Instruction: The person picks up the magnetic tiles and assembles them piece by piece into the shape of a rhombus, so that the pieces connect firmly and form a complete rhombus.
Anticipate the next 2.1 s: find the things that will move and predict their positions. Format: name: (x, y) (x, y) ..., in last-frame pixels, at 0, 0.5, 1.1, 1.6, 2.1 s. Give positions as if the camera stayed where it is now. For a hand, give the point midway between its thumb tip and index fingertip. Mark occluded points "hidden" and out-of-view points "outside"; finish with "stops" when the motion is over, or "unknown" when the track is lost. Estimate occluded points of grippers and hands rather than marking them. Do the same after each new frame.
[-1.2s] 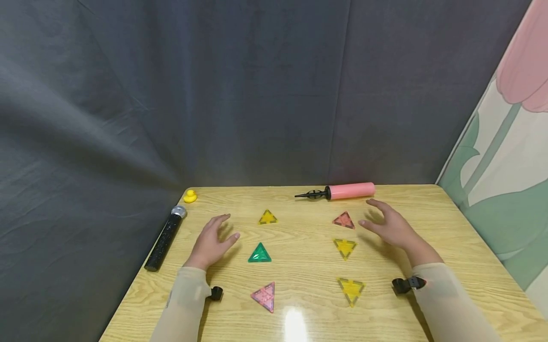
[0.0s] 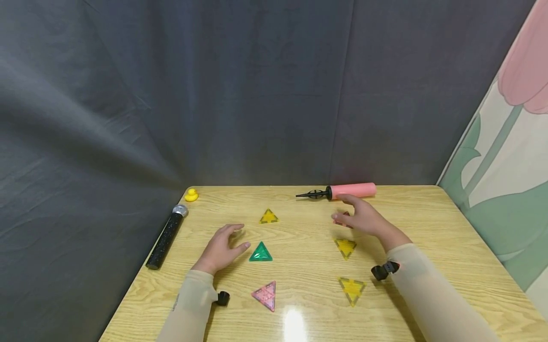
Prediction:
right hand: (341, 205) (330, 205) (316, 207) (309, 208) (300, 210)

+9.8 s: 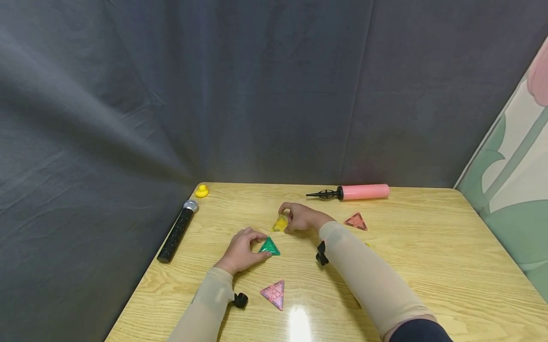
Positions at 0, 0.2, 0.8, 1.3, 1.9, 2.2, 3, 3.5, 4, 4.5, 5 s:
yellow triangular magnetic tile: (281, 224) (283, 223) (285, 221) (287, 222) (290, 221) (291, 221) (293, 221) (292, 223) (292, 225) (290, 229) (288, 233)
right hand: (288, 224) (289, 223) (292, 221) (296, 217) (297, 214) (298, 212) (301, 214) (300, 217) (300, 220) (298, 223) (294, 227)

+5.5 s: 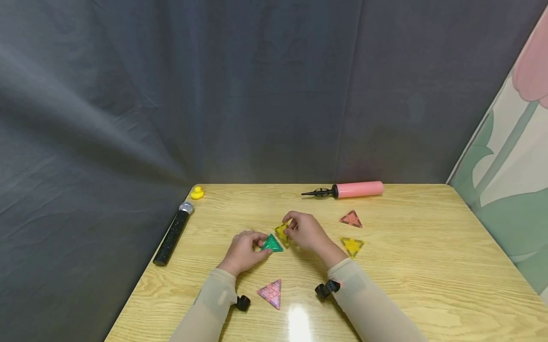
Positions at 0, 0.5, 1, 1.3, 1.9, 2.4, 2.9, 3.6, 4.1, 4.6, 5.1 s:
left hand: (276, 244) (278, 245) (277, 245) (278, 246) (279, 247) (280, 247) (278, 247) (281, 261) (283, 276) (284, 286) (286, 293)
right hand: (290, 227) (288, 231) (288, 238) (291, 243) (294, 246) stops

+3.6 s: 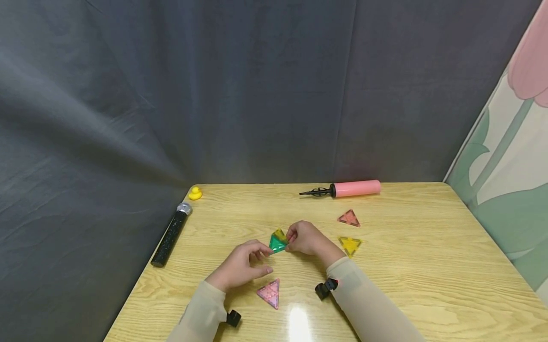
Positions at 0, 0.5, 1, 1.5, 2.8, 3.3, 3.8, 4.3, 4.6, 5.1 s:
pink triangular magnetic tile: (271, 293) (271, 293) (271, 293) (271, 292) (276, 284) (268, 277) (267, 271) (265, 264) (263, 260) (258, 256)
left hand: (279, 261) (281, 276) (282, 285) (284, 293) (289, 287) (283, 279) (279, 274) (277, 265) (276, 261) (273, 256)

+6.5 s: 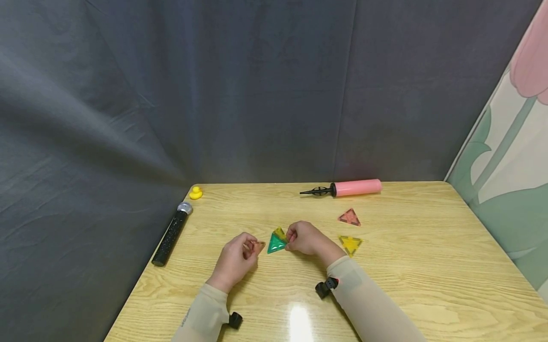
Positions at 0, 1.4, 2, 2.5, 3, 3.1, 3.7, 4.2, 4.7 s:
pink triangular magnetic tile: (256, 247) (259, 235) (263, 236) (266, 236) stops
left hand: (265, 247) (265, 239) (271, 239) (274, 240) (275, 241) stops

